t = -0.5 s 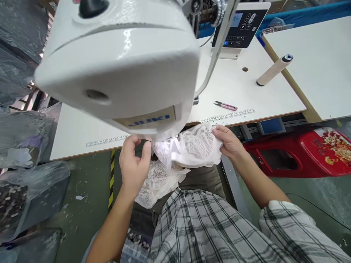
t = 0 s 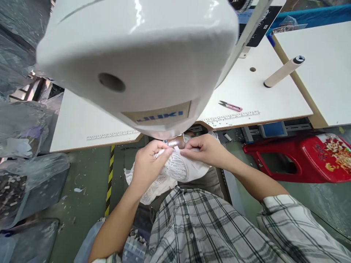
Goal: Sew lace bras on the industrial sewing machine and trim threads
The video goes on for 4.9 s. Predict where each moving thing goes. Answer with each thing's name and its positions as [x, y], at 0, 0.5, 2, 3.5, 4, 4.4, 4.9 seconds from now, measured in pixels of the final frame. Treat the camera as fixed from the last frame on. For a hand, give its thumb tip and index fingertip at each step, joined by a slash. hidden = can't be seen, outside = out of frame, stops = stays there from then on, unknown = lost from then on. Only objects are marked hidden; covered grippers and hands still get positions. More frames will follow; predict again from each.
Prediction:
white lace bra: [180, 164] [179, 154] [184, 153] [214, 143] stops
white lace bra: [154, 188] [154, 188] [154, 188] [221, 182] [200, 189] [179, 161] [179, 155]
left hand: [169, 148]/[167, 152] [161, 137]/[161, 140] [159, 159]/[152, 146] unknown
right hand: [180, 151]/[189, 158] [174, 139]/[190, 144] [212, 143]/[219, 150] [199, 187]/[210, 188] [196, 174]/[195, 170] [178, 139]/[189, 147] [182, 143]/[181, 141]

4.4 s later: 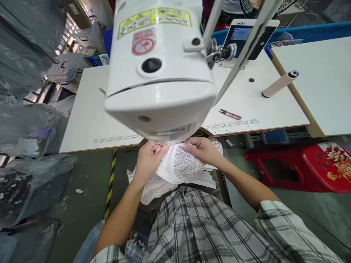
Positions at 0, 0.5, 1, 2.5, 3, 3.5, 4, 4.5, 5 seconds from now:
white lace bra: [180, 165] [180, 161] [181, 160] [179, 166] [180, 156] [182, 155] [175, 154] [181, 153] [186, 183]
left hand: [166, 148]/[161, 154] [165, 146]/[163, 153] [161, 146]/[155, 153] [177, 154]/[167, 164] unknown
right hand: [179, 145]/[190, 153] [183, 148]/[183, 146] [195, 165]/[194, 172] [185, 156]/[189, 159] [181, 145]/[184, 146] [181, 144]/[183, 141] [192, 153]/[181, 149] [198, 148]/[194, 146] [186, 179]/[184, 185]

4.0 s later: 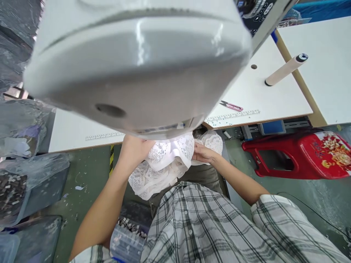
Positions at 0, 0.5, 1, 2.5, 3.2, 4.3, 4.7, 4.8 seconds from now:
white lace bra: [173, 150] [178, 151] [185, 193] [180, 155] [197, 154] [218, 141] stops
white lace bra: [152, 180] [152, 180] [152, 180] [152, 180] [152, 180] [169, 186] [204, 190] [202, 185]
left hand: [152, 137]/[150, 138] [151, 139]/[143, 147] [200, 180]/[191, 169] [193, 169]/[179, 154] [168, 157]/[166, 144] [162, 172]/[160, 175] [194, 172]/[191, 176] [194, 169]/[192, 176]
right hand: [192, 148]/[179, 144] [198, 143]/[193, 141] [186, 179]/[184, 183] [191, 146]/[202, 153] [228, 140]/[230, 148] [171, 200]/[188, 192] [212, 204]/[217, 197] [209, 193]/[207, 179]

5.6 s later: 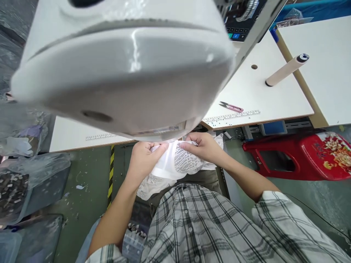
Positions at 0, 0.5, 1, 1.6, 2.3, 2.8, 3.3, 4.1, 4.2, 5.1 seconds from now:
white lace bra: [180, 159] [178, 157] [180, 155] [184, 153] [181, 164] [180, 154] [179, 151] [182, 149] [183, 148] [175, 158]
left hand: [166, 145]/[162, 153] [158, 143]/[149, 152] [157, 142]/[155, 147] [157, 145]/[155, 146] [172, 153]/[168, 156] [162, 141]/[146, 152] unknown
right hand: [178, 144]/[188, 150] [176, 141]/[186, 143] [194, 168]/[191, 168] [201, 158]/[200, 164] [185, 153]/[189, 155] [179, 141]/[179, 137] [185, 140]/[181, 124] [199, 140]/[196, 140] [203, 138]/[199, 136] [174, 144]/[194, 149]

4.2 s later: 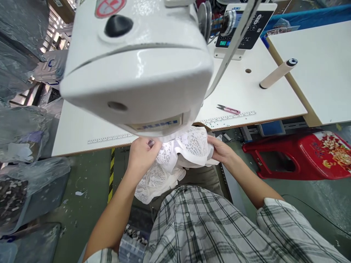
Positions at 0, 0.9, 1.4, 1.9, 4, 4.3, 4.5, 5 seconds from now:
white lace bra: [183, 148] [176, 157] [174, 156] [175, 156] [215, 148] stops
white lace bra: [155, 183] [155, 183] [155, 183] [155, 183] hidden hidden hidden [195, 180]
left hand: [158, 141]/[152, 149] [162, 142]/[159, 149] [157, 143]/[151, 150] [154, 157]/[148, 147] unknown
right hand: [202, 138]/[198, 137] [175, 144]/[193, 149] [173, 141]/[189, 144] [183, 142]/[196, 147] unknown

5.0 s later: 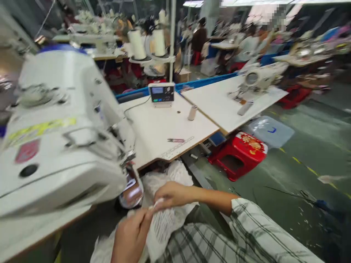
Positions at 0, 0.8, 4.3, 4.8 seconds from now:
white lace bra: [163, 223] [146, 204] [146, 193] [148, 193]
right hand: [152, 216]/[154, 212] [131, 189]/[144, 187] [156, 173]/[154, 177] [160, 178]/[162, 178]

